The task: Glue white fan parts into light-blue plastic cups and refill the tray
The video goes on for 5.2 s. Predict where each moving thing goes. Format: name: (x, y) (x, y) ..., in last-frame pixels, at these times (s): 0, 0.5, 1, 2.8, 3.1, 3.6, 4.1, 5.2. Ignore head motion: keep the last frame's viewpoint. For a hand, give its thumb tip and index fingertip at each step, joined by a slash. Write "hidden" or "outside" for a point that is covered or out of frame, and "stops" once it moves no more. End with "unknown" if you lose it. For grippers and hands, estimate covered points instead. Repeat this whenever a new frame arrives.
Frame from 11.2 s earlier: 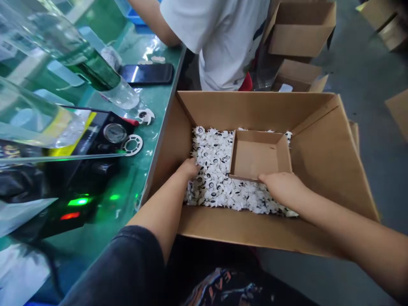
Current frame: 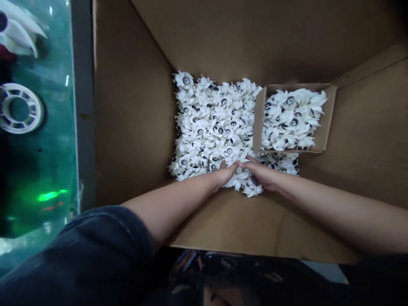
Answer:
small shallow cardboard box: (295, 118) (295, 118) (295, 118) (295, 118) (294, 124) (287, 120) (255, 152) hidden
right hand: (239, 161)/(244, 156) (240, 162)/(243, 154) (237, 163)/(239, 153) (281, 154)/(278, 158) (290, 135)/(282, 138) (292, 132)/(284, 134) (275, 146)/(270, 147) unknown

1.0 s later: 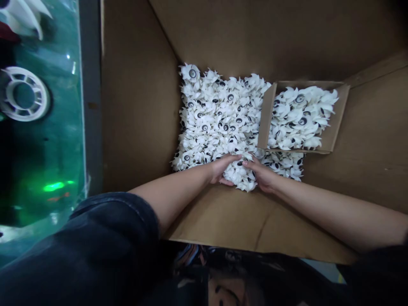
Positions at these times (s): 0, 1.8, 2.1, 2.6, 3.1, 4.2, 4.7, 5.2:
small shallow cardboard box: (304, 117) (304, 117) (301, 125) (295, 120) (262, 149) hidden hidden hidden
left hand: (242, 155)/(241, 160) (261, 143)/(254, 143) (253, 139)/(247, 135) (246, 139)/(241, 135) (228, 128)/(223, 127) unknown
right hand: (241, 162)/(243, 152) (285, 154)/(281, 158) (296, 135)/(287, 138) (298, 132)/(289, 134) (280, 146)/(275, 147) unknown

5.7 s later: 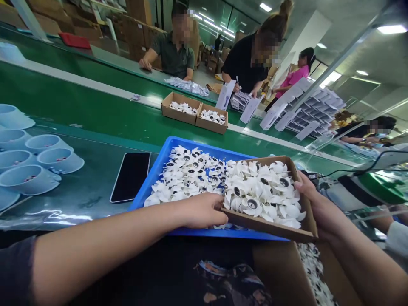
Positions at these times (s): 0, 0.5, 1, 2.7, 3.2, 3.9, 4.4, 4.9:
small shallow cardboard box: (268, 198) (270, 179) (279, 167) hidden (345, 305) stops
left hand: (226, 222)/(227, 215) (216, 215)/(219, 207) (218, 226)/(232, 212) unknown
right hand: (291, 183)/(290, 170) (273, 154)/(273, 146) (261, 145)/(267, 129) unknown

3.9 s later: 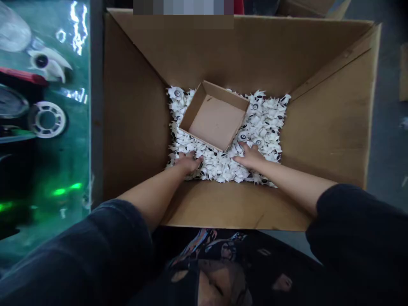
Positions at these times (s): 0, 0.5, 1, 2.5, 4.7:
handful of white fan parts: hidden hidden (221, 169) (223, 172) (212, 119)
left hand: (204, 160)/(194, 154) (207, 160)/(200, 157) (213, 161)/(206, 158) (216, 156)/(218, 162) (192, 152)/(186, 145)
right hand: (233, 157)/(243, 143) (228, 163)/(236, 150) (230, 167)/(238, 151) (227, 164)/(231, 161) (246, 164)/(256, 144)

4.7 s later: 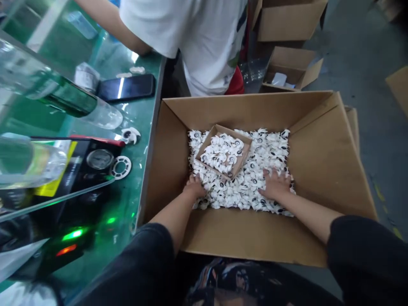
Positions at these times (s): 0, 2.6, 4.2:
handful of white fan parts: hidden (238, 201) (224, 150)
left hand: (207, 180)/(201, 174) (234, 185)/(234, 188) unknown
right hand: (257, 190)/(264, 170) (237, 195)/(241, 183) (256, 177)/(265, 160)

